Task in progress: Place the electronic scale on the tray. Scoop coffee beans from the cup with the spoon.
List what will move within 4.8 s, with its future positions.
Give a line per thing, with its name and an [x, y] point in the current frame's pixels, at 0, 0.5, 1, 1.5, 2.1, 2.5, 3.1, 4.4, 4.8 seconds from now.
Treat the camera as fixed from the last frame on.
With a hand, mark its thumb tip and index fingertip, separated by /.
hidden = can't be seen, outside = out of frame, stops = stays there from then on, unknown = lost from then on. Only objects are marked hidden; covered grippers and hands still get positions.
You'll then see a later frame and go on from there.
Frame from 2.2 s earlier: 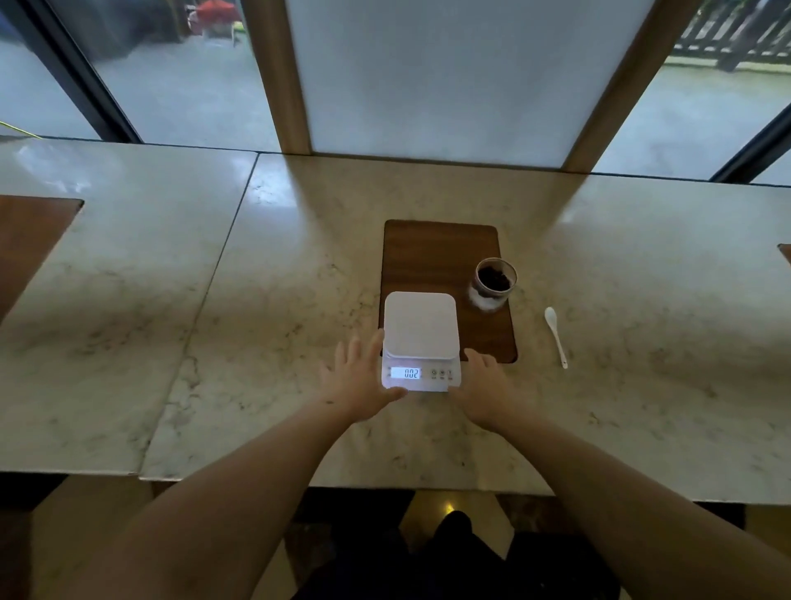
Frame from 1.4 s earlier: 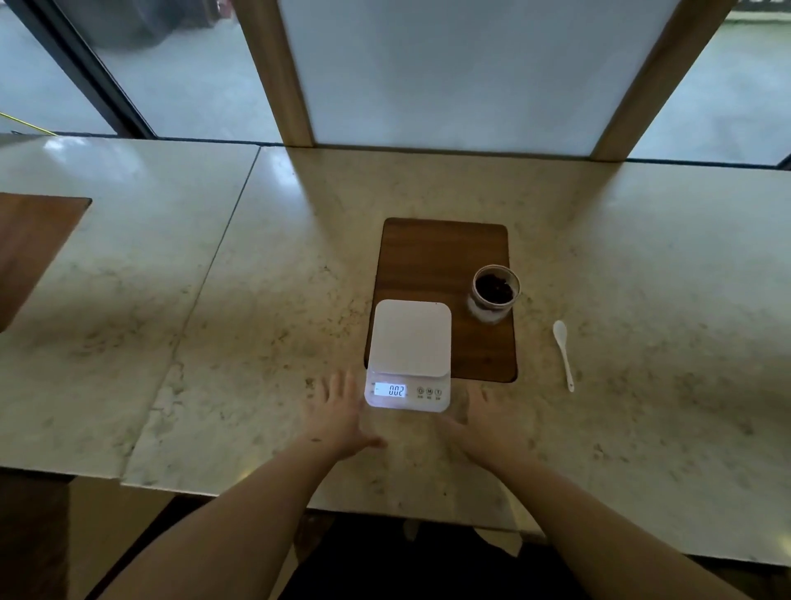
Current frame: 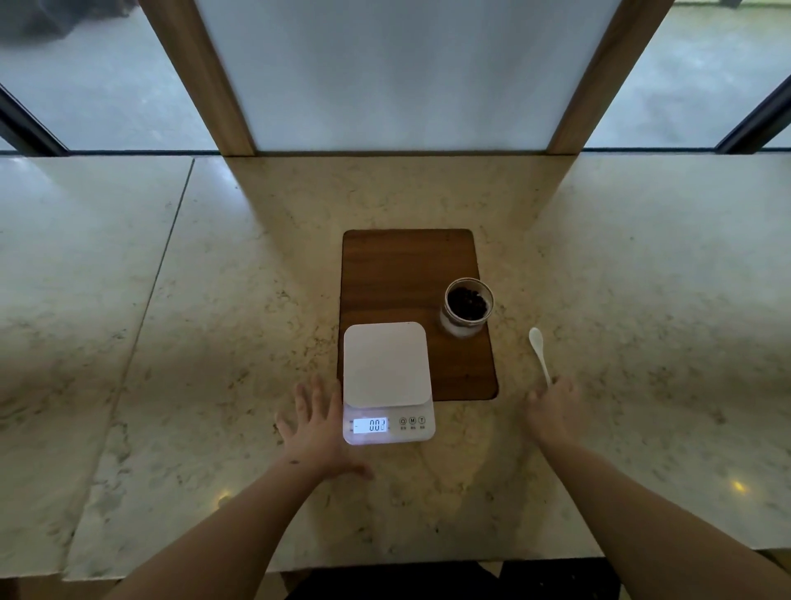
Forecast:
white plastic spoon: [541, 355] [506, 355] [505, 299] [499, 300] [489, 301] [486, 310] stops
right hand: [533, 393]/[554, 385] [508, 383]/[510, 400] [514, 331]/[514, 344] [515, 307]/[517, 311] [515, 306]/[510, 309] [509, 308]/[509, 325] [498, 312]/[487, 330] [499, 320]/[484, 331] [502, 318]/[485, 331]

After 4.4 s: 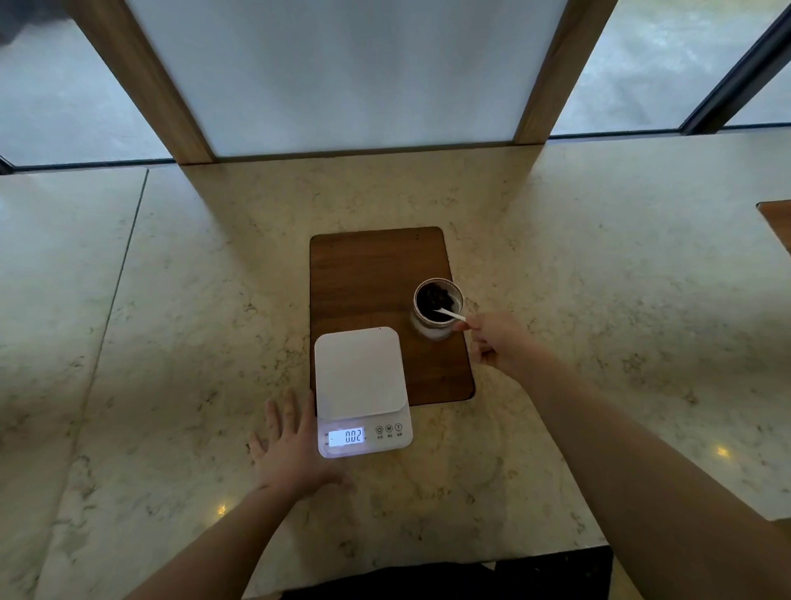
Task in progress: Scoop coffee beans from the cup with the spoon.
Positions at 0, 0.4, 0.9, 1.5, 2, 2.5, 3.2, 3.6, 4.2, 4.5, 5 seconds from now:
white plastic spoon: [451, 314] [452, 312] [453, 312] [458, 290] [458, 308] [453, 311] [448, 316] stops
right hand: [470, 320]/[455, 333] [473, 318]/[457, 332] [476, 318]/[459, 333] [481, 294]/[479, 301] [477, 306]/[463, 319] [473, 314]/[458, 325] [468, 324]/[452, 331] [465, 331]/[449, 334] stops

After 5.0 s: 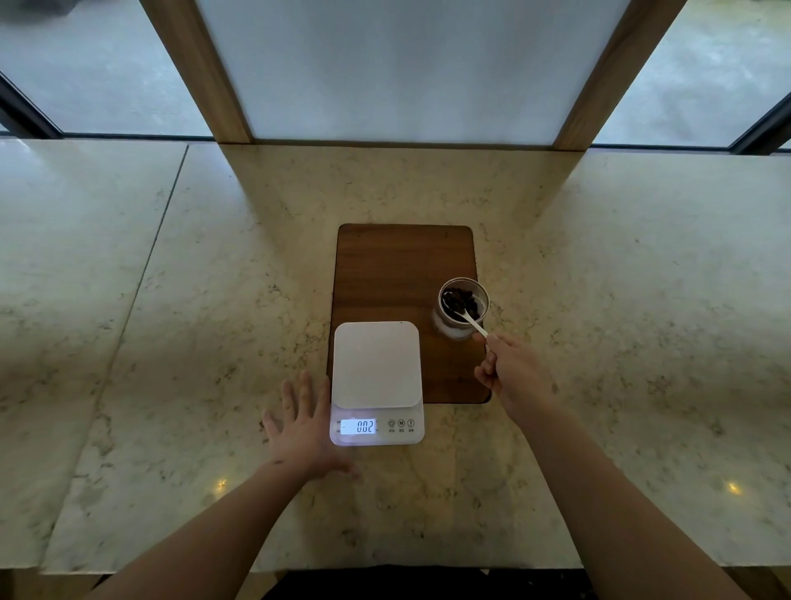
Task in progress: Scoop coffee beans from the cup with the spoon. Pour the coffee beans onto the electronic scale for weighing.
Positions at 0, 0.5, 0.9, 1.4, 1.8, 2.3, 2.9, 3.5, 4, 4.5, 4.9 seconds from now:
white plastic spoon: [473, 323] [473, 319] [453, 317] [420, 344] [406, 356] [403, 363] [403, 363] [404, 356] [446, 323] [480, 304] [480, 306]
spoonful of coffee beans: [455, 304] [453, 299] [432, 298] [400, 326] [387, 340] [384, 352] [377, 358] stops
right hand: [492, 337]/[472, 339] [491, 333]/[472, 334] [475, 332]/[454, 335] [443, 358]/[423, 360] [431, 367]/[410, 372] [427, 374]/[410, 381] [426, 370]/[422, 386] [434, 376]/[430, 379] [473, 345]/[460, 353] [502, 316]/[499, 333] [501, 315]/[499, 337]

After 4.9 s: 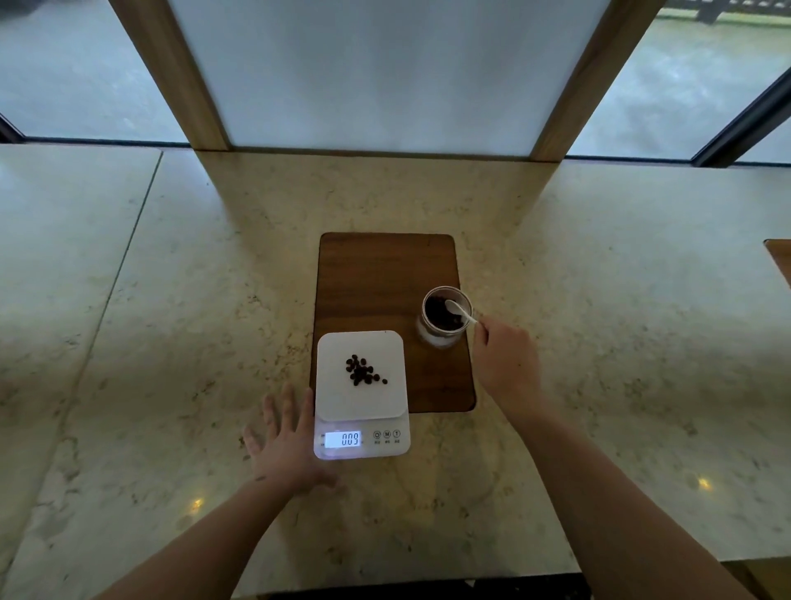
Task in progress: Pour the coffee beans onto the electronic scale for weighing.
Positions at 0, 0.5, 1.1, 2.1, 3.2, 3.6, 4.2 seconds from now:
right hand: [485, 323]/[483, 344] [483, 326]/[482, 349] [482, 332]/[483, 351] [477, 334]/[460, 342] [476, 338]/[461, 343] [478, 337]/[461, 342] [482, 340]/[465, 345]

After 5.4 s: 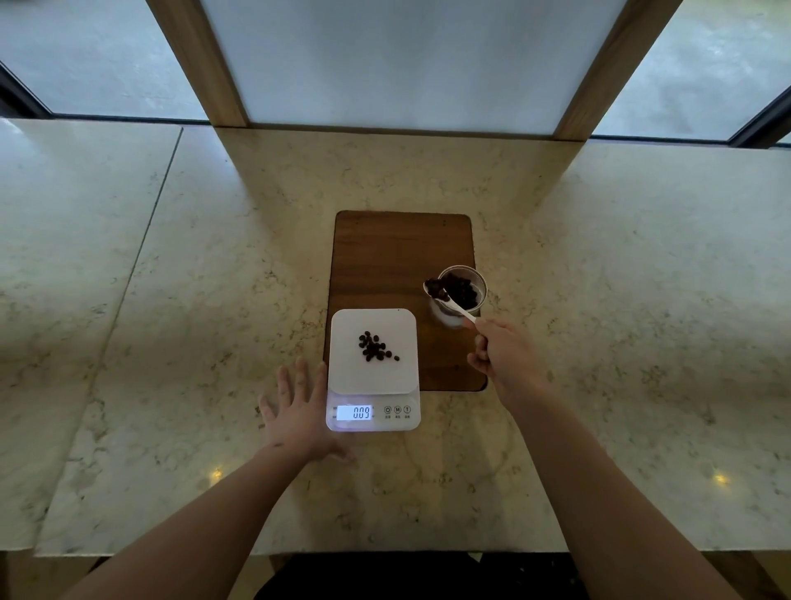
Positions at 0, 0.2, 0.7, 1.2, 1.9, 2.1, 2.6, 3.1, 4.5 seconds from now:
white plastic spoon: [456, 307] [445, 313] [420, 338] [411, 348] [405, 348] [405, 348] [402, 346] [399, 340] [418, 349]
spoonful of coffee beans: [435, 288] [424, 296] [401, 322] [392, 333] [386, 336] [386, 337] [382, 342] stops
right hand: [480, 320]/[465, 324] [470, 325]/[452, 329] [445, 349]/[428, 353] [436, 357]/[418, 363] [431, 357]/[414, 363] [432, 357]/[416, 365] [429, 357]/[421, 370] [427, 356]/[420, 368] [442, 366]/[434, 370]

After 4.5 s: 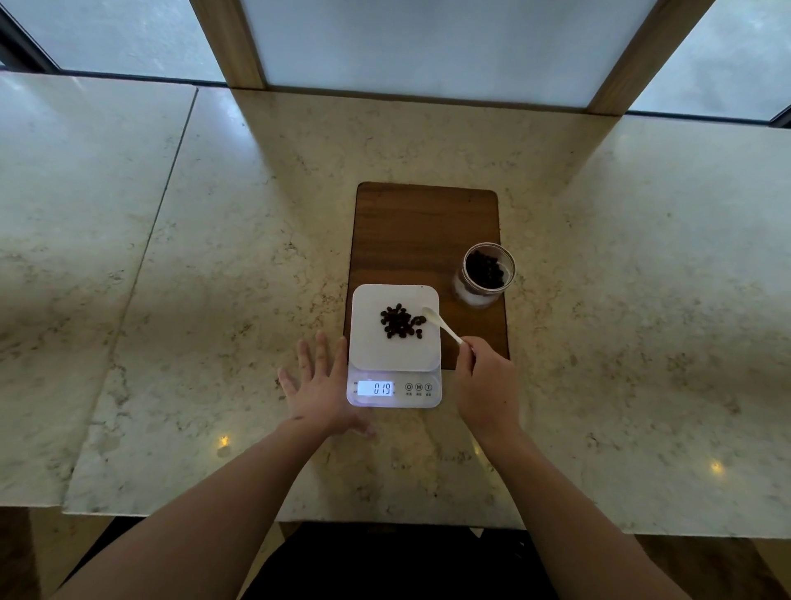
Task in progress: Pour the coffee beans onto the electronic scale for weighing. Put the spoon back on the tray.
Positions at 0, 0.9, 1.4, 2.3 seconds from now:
white plastic spoon: [444, 327] [487, 343] [530, 322] [535, 311]
right hand: [468, 344]/[459, 348] [506, 370]/[489, 376] [545, 345]/[528, 351] [536, 333]/[539, 342]

